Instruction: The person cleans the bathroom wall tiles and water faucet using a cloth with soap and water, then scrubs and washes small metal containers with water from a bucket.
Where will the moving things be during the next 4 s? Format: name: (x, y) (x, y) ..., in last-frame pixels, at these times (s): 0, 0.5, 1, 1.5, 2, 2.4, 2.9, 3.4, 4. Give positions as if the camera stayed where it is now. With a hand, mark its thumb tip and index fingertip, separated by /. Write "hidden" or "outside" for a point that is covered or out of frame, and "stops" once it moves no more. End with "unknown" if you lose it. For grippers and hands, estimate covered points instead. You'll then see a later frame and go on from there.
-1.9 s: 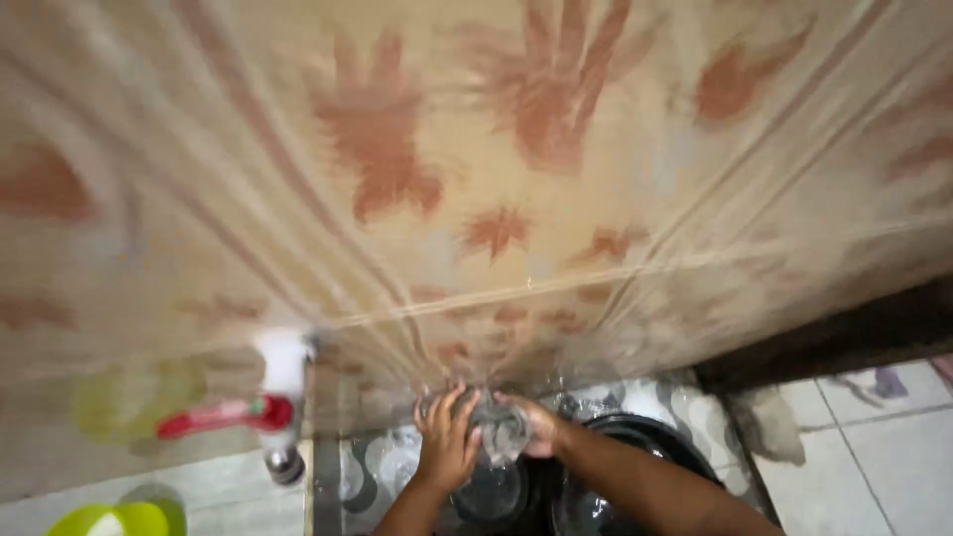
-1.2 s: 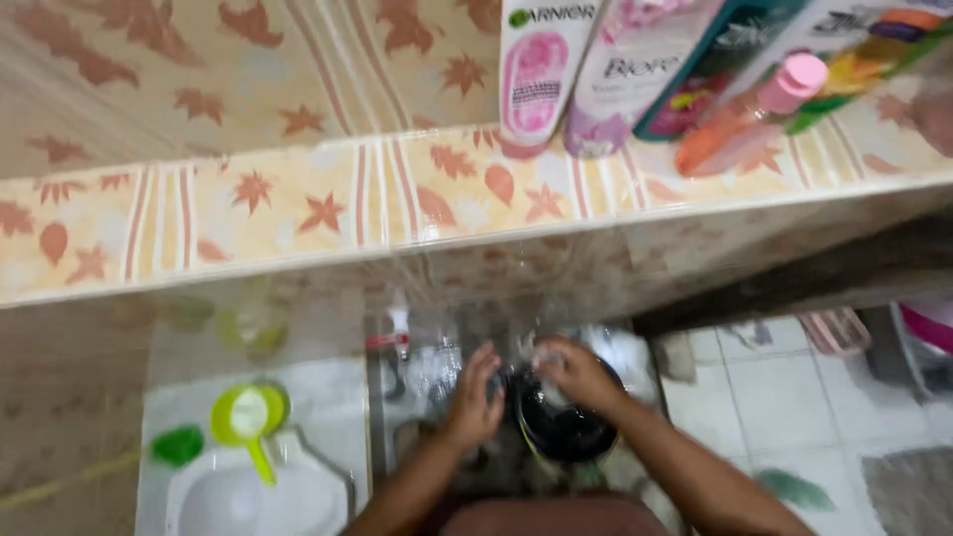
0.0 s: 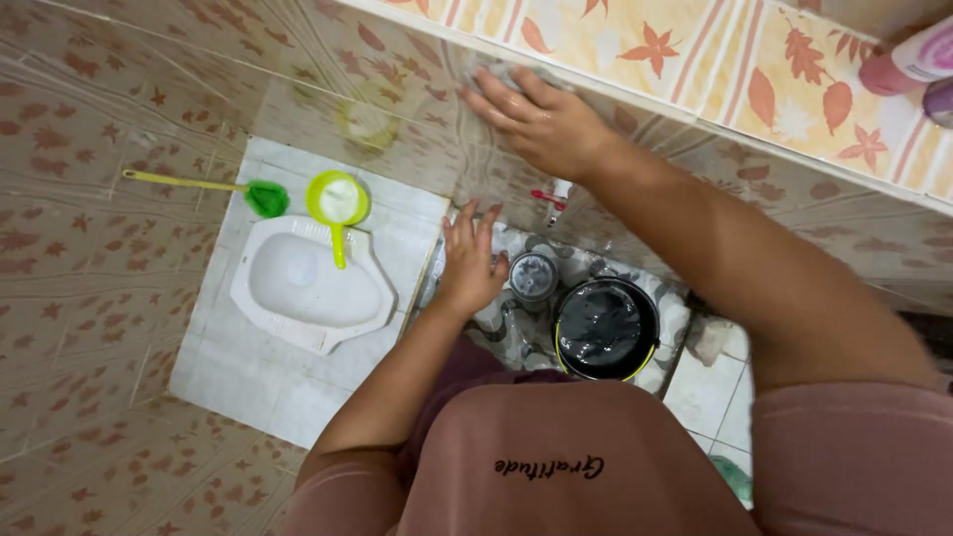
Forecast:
gray cleaning cloth: (503, 77) (685, 178) (718, 205) (780, 225) (767, 208) (693, 208) (660, 205) (655, 171) (596, 130)
left hand: (504, 257)/(496, 204) (511, 260)/(511, 204) (601, 149)/(673, 127) (617, 146)/(680, 133) (606, 145)/(668, 124) (608, 142)/(667, 122) (604, 149)/(663, 135) (558, 176)/(631, 130) (496, 240)/(497, 182)
right hand: (518, 131)/(490, 97) (687, 215)/(667, 194) (722, 230)/(690, 213) (764, 232)/(760, 219) (748, 230)/(739, 214) (679, 231)/(669, 212) (641, 225)/(626, 203) (638, 191)/(615, 169) (588, 158)/(568, 130)

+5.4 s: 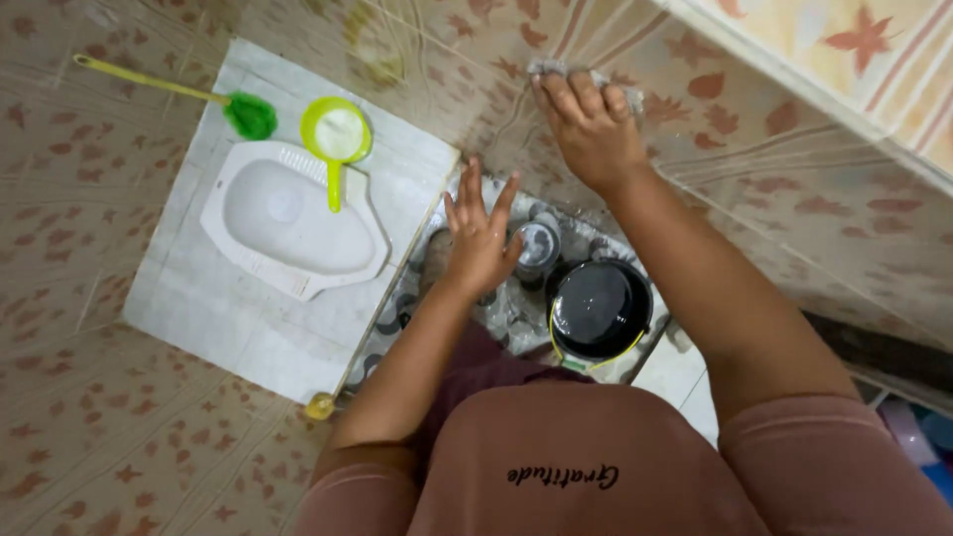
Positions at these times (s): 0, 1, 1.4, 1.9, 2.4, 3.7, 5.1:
gray cleaning cloth: (584, 85) (607, 275) (601, 294) (612, 279) (591, 264) (930, 293) (871, 267)
small gray water dipper: (535, 244) (535, 244) (535, 244) (595, 280) (524, 281) stops
left hand: (521, 235)/(513, 172) (565, 280)/(558, 247) (563, 292)/(561, 275) (561, 297)/(563, 294) (551, 275)/(556, 266) (685, 323)/(705, 297) (709, 322)/(742, 291)
right hand: (559, 112)/(543, 73) (618, 278)/(617, 267) (611, 288)/(614, 282) (610, 281)/(615, 276) (578, 278)/(585, 269) (919, 329)/(936, 328) (859, 280)/(864, 266)

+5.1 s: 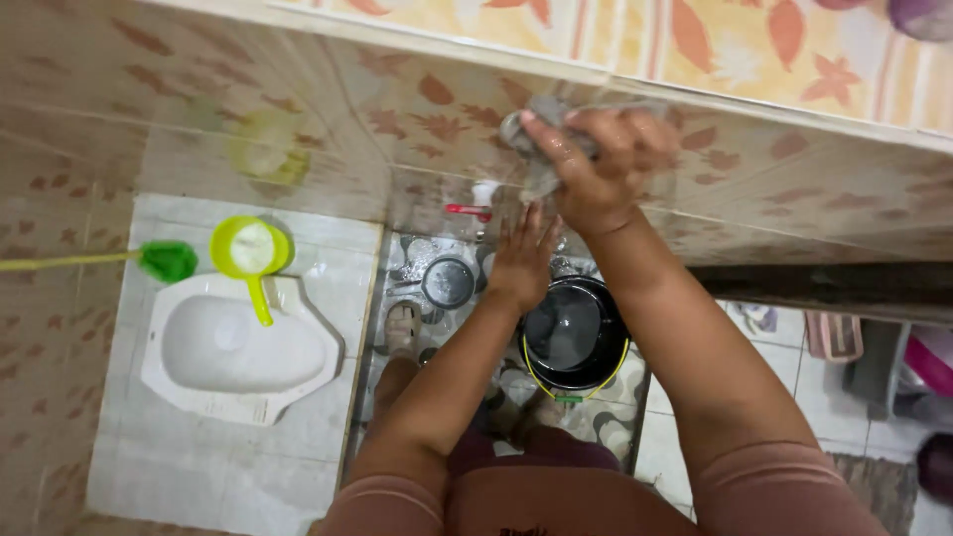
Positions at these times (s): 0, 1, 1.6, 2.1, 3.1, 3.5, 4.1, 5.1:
gray cleaning cloth: (543, 141) (404, 110) (374, 137) (507, 164) (653, 270) (655, 268) (548, 295) (426, 285)
left hand: (540, 259)/(555, 220) (443, 253)/(403, 204) (441, 255)/(403, 209) (466, 263)/(436, 218) (545, 322)/(554, 272) (535, 334)/(556, 294) (501, 326)/(510, 317) (428, 293)/(425, 282)
right hand: (546, 158)/(534, 142) (406, 157)/(376, 141) (398, 189)/(380, 169) (501, 204)/(480, 187) (640, 282)/(631, 269) (634, 262)/(637, 265) (546, 295)/(548, 286) (429, 294)/(429, 279)

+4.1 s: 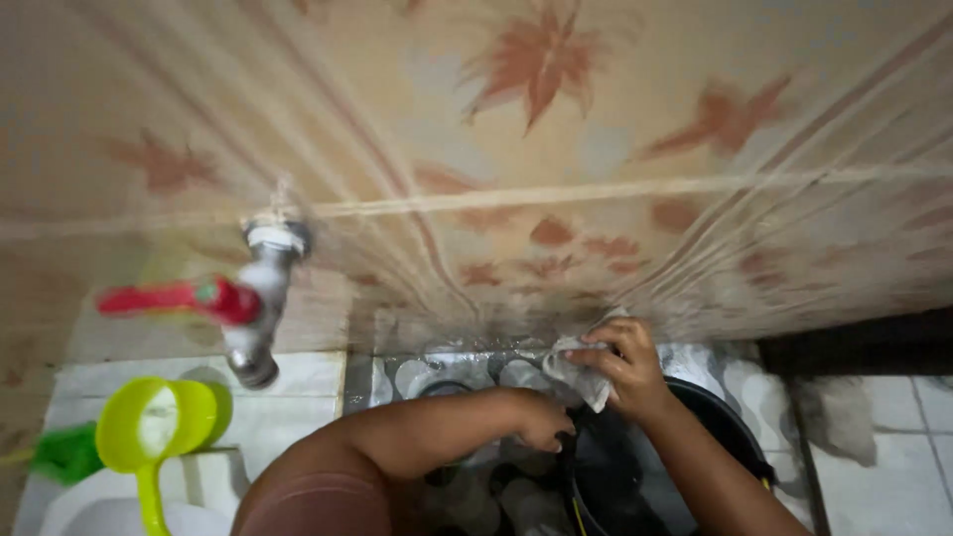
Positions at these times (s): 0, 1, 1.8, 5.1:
gray cleaning cloth: (578, 369) (451, 420) (501, 400) hidden
left hand: (555, 451)/(568, 434) (449, 429)/(446, 415) (493, 407)/(487, 375) (350, 318)/(395, 232)
right hand: (577, 372)/(571, 354) (460, 432)/(458, 412) (512, 394)/(506, 379) unknown

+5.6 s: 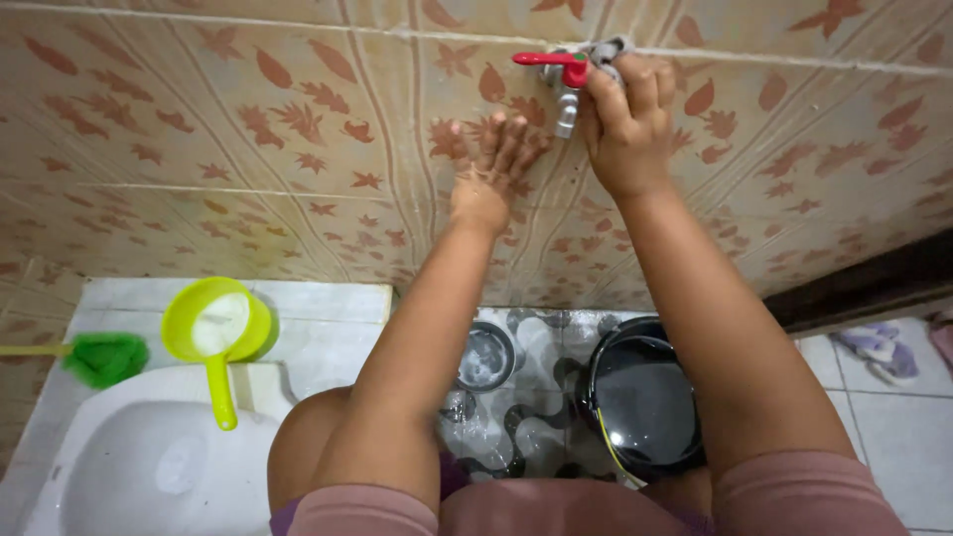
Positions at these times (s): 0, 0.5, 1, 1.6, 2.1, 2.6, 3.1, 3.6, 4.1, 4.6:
gray cleaning cloth: (610, 57) (659, 68) (706, 78) (644, 198) (668, 205) (677, 150) (690, 63) (557, 206) (500, 349) hidden
left hand: (515, 185)/(545, 139) (510, 191)/(545, 139) (503, 187)/(539, 141) (497, 198)/(541, 145) (497, 188)/(544, 143) (496, 188)/(540, 141) (502, 185)/(539, 145) (502, 232)/(526, 171) (458, 314)/(457, 291) (469, 335)/(465, 305)

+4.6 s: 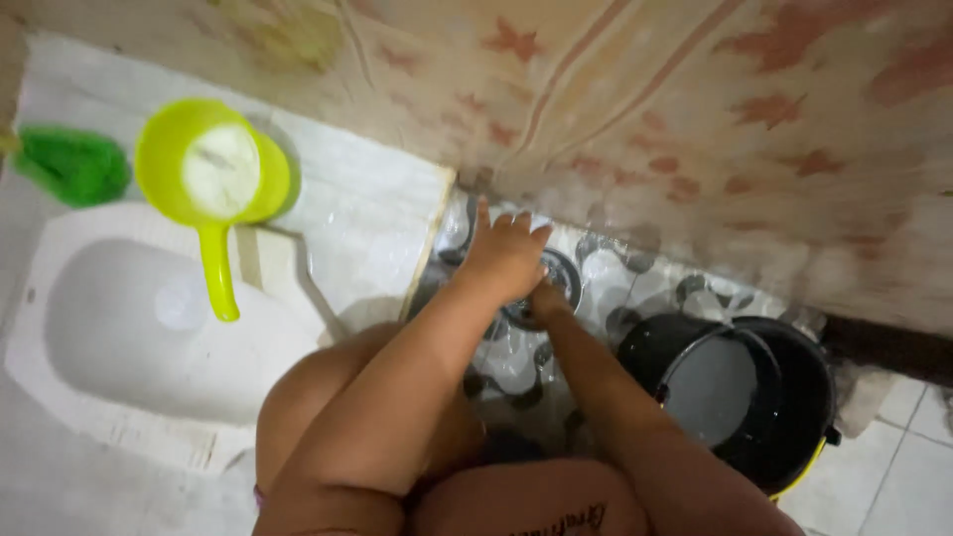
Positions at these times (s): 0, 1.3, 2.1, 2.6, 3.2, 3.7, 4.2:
gray cleaning cloth: hidden outside (773, 14) (672, 47) (648, 110) (611, 66) hidden
left hand: (540, 270)/(545, 223) (562, 254)/(573, 206) (552, 240)/(559, 187) (541, 225)/(574, 152) (549, 218)/(576, 160) (557, 209)/(576, 157) (562, 233)/(577, 172)
right hand: (527, 302)/(524, 265) (851, 59)/(831, 31) outside (658, 103)/(616, 85) (622, 170)/(596, 135) (593, 139)/(570, 79) outside

